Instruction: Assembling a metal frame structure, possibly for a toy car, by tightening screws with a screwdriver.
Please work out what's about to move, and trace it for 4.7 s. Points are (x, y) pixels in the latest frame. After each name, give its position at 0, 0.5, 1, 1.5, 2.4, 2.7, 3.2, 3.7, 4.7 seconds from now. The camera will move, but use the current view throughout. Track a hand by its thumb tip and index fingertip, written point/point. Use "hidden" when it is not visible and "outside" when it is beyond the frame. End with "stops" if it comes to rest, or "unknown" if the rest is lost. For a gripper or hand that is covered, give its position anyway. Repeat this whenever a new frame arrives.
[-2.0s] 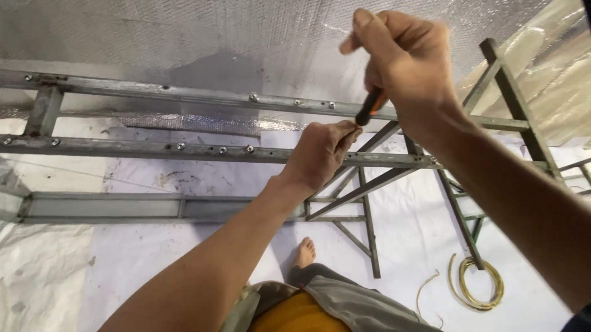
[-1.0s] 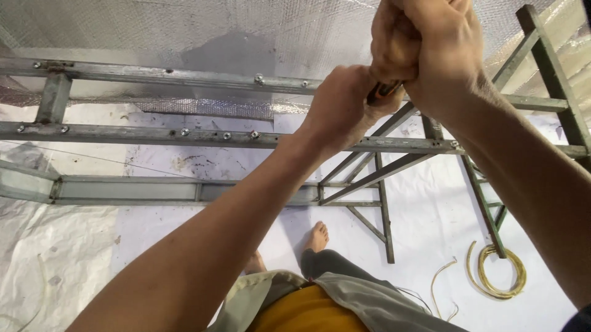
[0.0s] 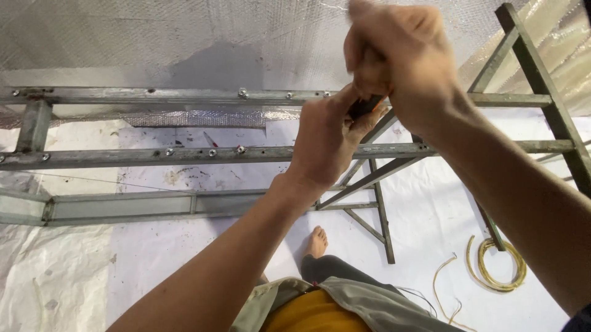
orange and black screwdriver: (368, 100) (350, 101) (351, 102) (364, 107) (346, 100) (365, 100) (363, 93) (354, 94) (357, 105)
left hand: (384, 112)/(376, 98) (364, 125)/(357, 135) (365, 118)/(341, 129) (376, 122)/(370, 103) (364, 119)/(350, 120) (374, 116)/(363, 109) (372, 115)/(358, 125) (357, 112)/(342, 123) (350, 130)/(347, 140)
right hand: (353, 13)/(359, 75) (304, 38)/(338, 95) (315, 32)/(347, 83) (337, 17)/(350, 65) (317, 31)/(346, 76) (348, 34)/(352, 63) (353, 18)/(370, 70) outside/(341, 73) (337, 56)/(351, 74)

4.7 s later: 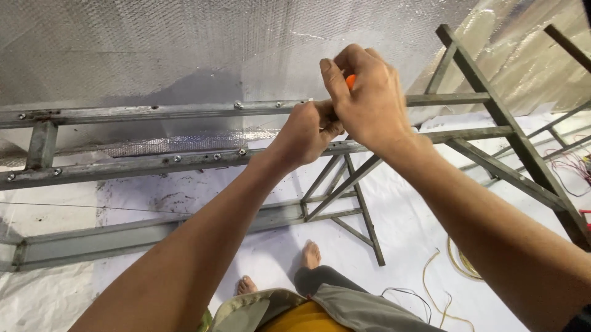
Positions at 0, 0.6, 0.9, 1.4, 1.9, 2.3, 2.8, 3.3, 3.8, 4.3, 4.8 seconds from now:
orange and black screwdriver: (342, 101) (344, 106) (350, 106) (362, 108) (357, 98) (356, 98) (362, 97) (360, 110) (358, 106) (354, 106) (352, 111)
small silver screw: hidden hidden hidden (334, 158) (326, 154) (321, 152) (326, 153) stops
left hand: (337, 125)/(335, 132) (335, 122)/(328, 133) (334, 126)/(337, 137) (357, 127)/(355, 132) (356, 114)/(351, 116) (358, 117)/(359, 111) (358, 118)/(349, 119) (360, 124)/(356, 122) (358, 124)/(352, 123) (359, 121)/(352, 124) (347, 127)/(359, 124)
right hand: (325, 62)/(335, 76) (336, 90)/(346, 97) (341, 89)/(374, 109) (355, 92)/(376, 108) (352, 64)/(358, 67) (356, 69)/(349, 66) (361, 78)/(359, 67) (360, 56)/(360, 59) (367, 68)/(360, 48) (353, 65)/(357, 47) (349, 43)/(361, 86)

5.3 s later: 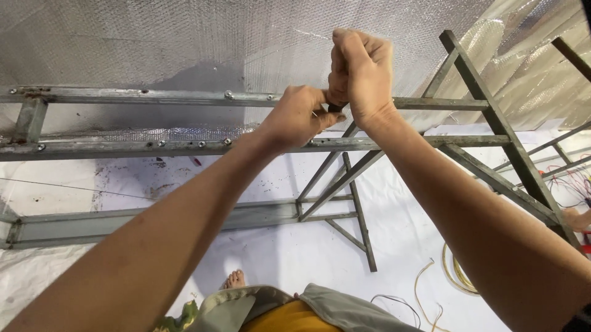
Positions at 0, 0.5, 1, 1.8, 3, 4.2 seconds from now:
orange and black screwdriver: (337, 101) (336, 101) (326, 95) (314, 114) (330, 101) (323, 93)
small silver screw: (310, 142) (309, 143) (307, 144) (318, 153) hidden hidden
left hand: (344, 118)/(344, 113) (344, 118)/(342, 112) (338, 110)/(331, 111) (322, 118)/(317, 124) (338, 110)/(340, 90) (333, 101)/(325, 102)
right hand: (337, 34)/(348, 72) (342, 17)/(334, 68) (340, 0)/(347, 54) (272, 45)/(296, 98) (314, 20)/(334, 75) (298, 22)/(307, 58)

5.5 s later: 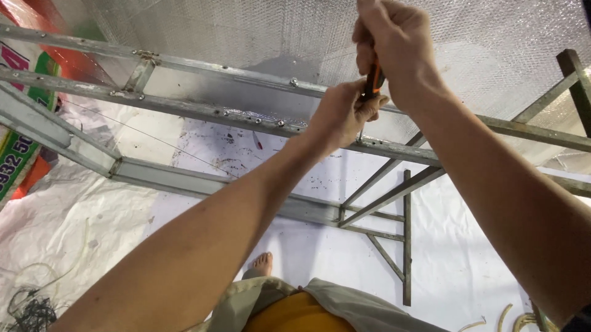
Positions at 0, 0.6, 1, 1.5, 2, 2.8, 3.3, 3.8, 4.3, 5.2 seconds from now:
orange and black screwdriver: (374, 79) (376, 81) (379, 83) (377, 86) (372, 93) (378, 98) (375, 100) (405, 124) (383, 100) (362, 77)
welded steel frame: (280, 128) (280, 128) (280, 128) (280, 128) (280, 128) (280, 128) (280, 128) (280, 128) (280, 128) (275, 108)
small silver screw: (359, 141) (359, 141) (359, 142) hidden hidden hidden hidden (342, 126) stops
left hand: (386, 99)/(379, 100) (384, 99)/(376, 99) (377, 100)/(373, 110) (386, 103)/(371, 107) (378, 103)/(376, 102) (386, 107)/(373, 119) (379, 109)/(372, 127) (300, 178)/(297, 167) (201, 153)/(194, 138) (55, 69)/(64, 76)
right hand: outside/(357, 41) outside/(365, 43) outside/(386, 49) outside/(380, 59) (372, 1)/(368, 55) (396, 7)/(376, 56) (377, 8)/(371, 65) (358, 48)/(365, 75) (352, 109)/(353, 77) (356, 88)/(373, 83)

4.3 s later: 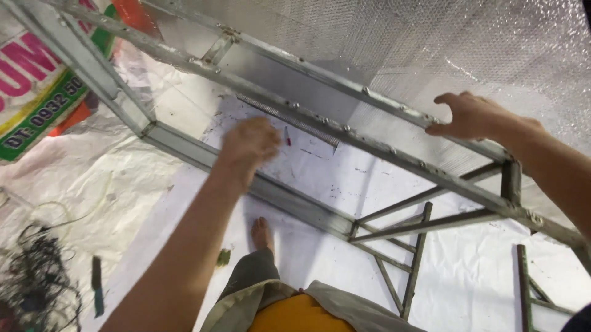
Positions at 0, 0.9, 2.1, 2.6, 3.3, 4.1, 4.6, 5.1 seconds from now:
orange and black screwdriver: (474, 130) (440, 101) (396, 97) outside (354, 45) (327, 41) (339, 46) (336, 45)
welded steel frame: (344, 132) (354, 114) (324, 122) (317, 118) stops
small silver screw: (392, 151) (392, 151) (392, 151) (392, 151) (392, 151) (318, 111) (319, 111) (324, 113)
left hand: (275, 135)/(268, 120) (161, 22)/(165, 31) (139, 60)/(143, 73) (189, 77)/(160, 77) (307, 71)/(325, 58) (335, 64)/(331, 55) (346, 66)/(326, 76) (344, 63)/(334, 77)
right hand: (426, 130)/(434, 99) (431, 110)/(450, 110) (388, 108)/(403, 106) outside outside outside/(295, 3) outside/(309, 0) outside/(312, 3)

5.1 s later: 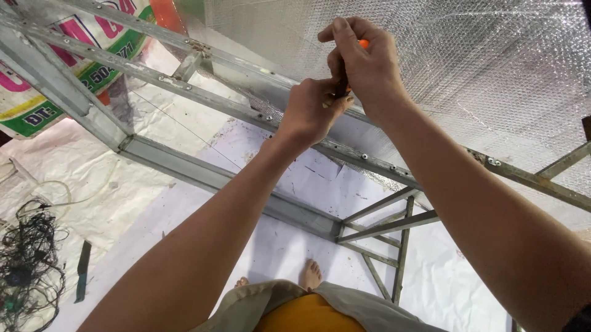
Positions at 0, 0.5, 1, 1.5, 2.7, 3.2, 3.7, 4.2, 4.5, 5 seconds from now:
orange and black screwdriver: (344, 81) (359, 90) (415, 112) (412, 112) (434, 106) (406, 155) (416, 166) (425, 169) (400, 156) (421, 167)
small silver screw: (364, 157) (364, 157) (364, 157) (364, 157) (364, 157) (393, 167) stops
small silver screw: (325, 142) (330, 146) (364, 158) stops
left hand: (351, 99)/(339, 110) (350, 116)/(352, 104) (342, 168)/(345, 147) (340, 167)/(344, 142) (339, 172)/(344, 143) stops
right hand: (337, 23)/(324, 40) (357, 24)/(343, 36) (460, 30)/(418, 61) (459, 31)/(417, 62) (414, 108)/(409, 110) (399, 163)/(404, 164) (395, 174)/(396, 170) (398, 169)/(404, 169) (389, 170)/(402, 170) (412, 170)/(396, 166)

